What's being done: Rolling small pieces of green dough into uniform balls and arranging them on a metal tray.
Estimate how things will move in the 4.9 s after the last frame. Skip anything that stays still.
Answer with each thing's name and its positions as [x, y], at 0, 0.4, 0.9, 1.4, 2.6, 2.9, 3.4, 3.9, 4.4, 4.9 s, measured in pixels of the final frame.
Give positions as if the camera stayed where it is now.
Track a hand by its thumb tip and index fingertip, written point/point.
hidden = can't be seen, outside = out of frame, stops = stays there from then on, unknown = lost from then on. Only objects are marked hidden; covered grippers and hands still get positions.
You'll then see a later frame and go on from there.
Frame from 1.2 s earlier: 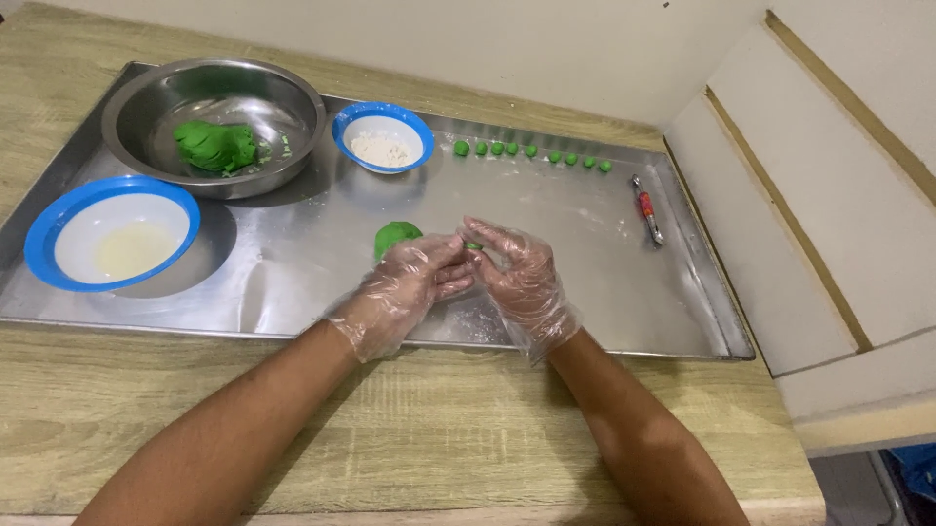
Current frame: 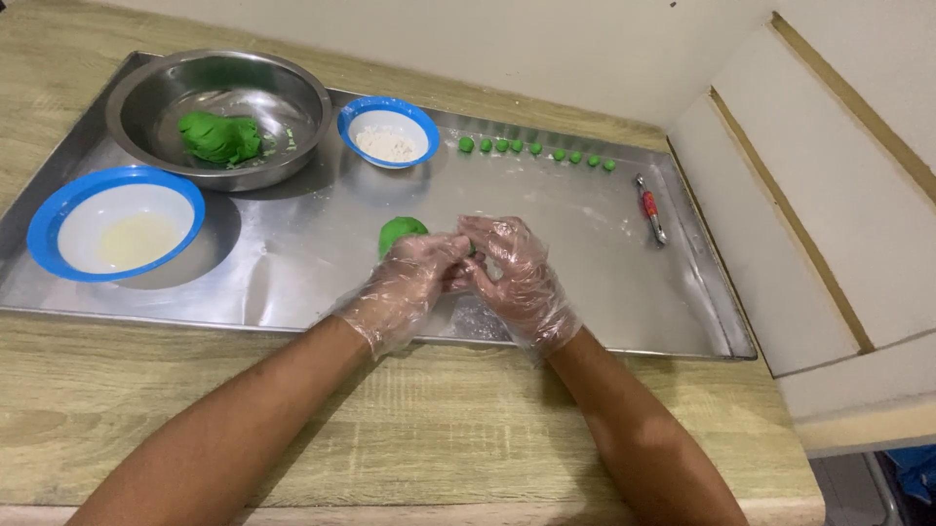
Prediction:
left hand: [476, 240]/[478, 244] [490, 239]/[491, 247] [486, 233]/[488, 246] [473, 222]/[483, 234] [472, 242]/[481, 234] [458, 233]/[469, 239] [475, 240]/[485, 236] [481, 238]/[481, 230] [472, 240]/[482, 231] [484, 252]/[480, 248]
right hand: [462, 254]/[458, 231] [466, 253]/[462, 236] [466, 257]/[461, 234] [470, 255]/[466, 226] [461, 256]/[456, 235] [468, 239]/[469, 231] [479, 238]/[476, 232] [460, 263]/[452, 218] [459, 254]/[457, 224] [456, 263]/[455, 225]

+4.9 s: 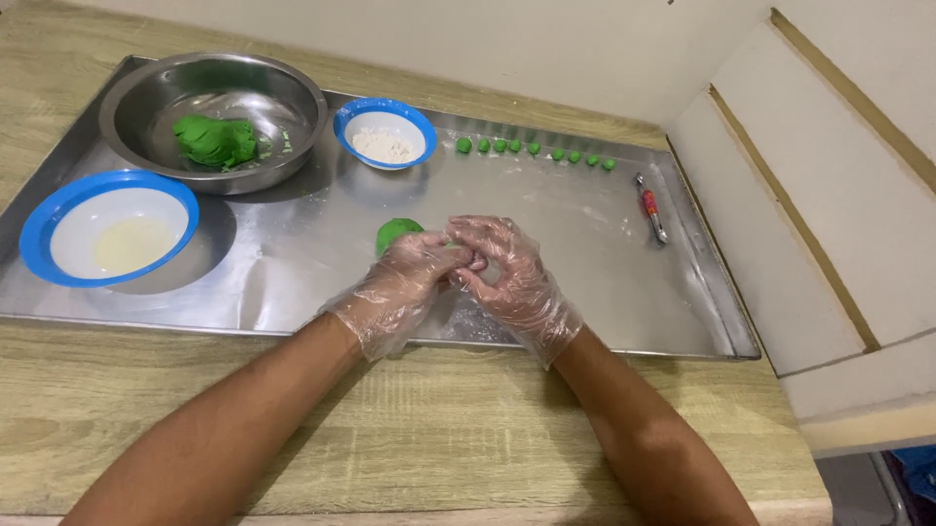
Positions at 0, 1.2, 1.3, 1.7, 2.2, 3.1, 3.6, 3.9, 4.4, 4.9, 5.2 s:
left hand: [481, 253]/[478, 249] [475, 241]/[475, 232] [471, 244]/[472, 234] [472, 234]/[479, 228] [475, 256]/[476, 228] [486, 286]/[492, 229] [491, 304]/[515, 247] [487, 302]/[496, 239] [496, 304]/[515, 246] [488, 303]/[493, 243] [497, 302]/[519, 240]
right hand: [453, 264]/[452, 226] [477, 248]/[469, 233] [479, 252]/[475, 219] [458, 258]/[453, 229] [478, 232]/[477, 220] [536, 222]/[487, 237] [532, 214]/[490, 228] [550, 220]/[488, 234] [546, 212]/[484, 225] [569, 215]/[500, 219] [554, 212]/[475, 218]

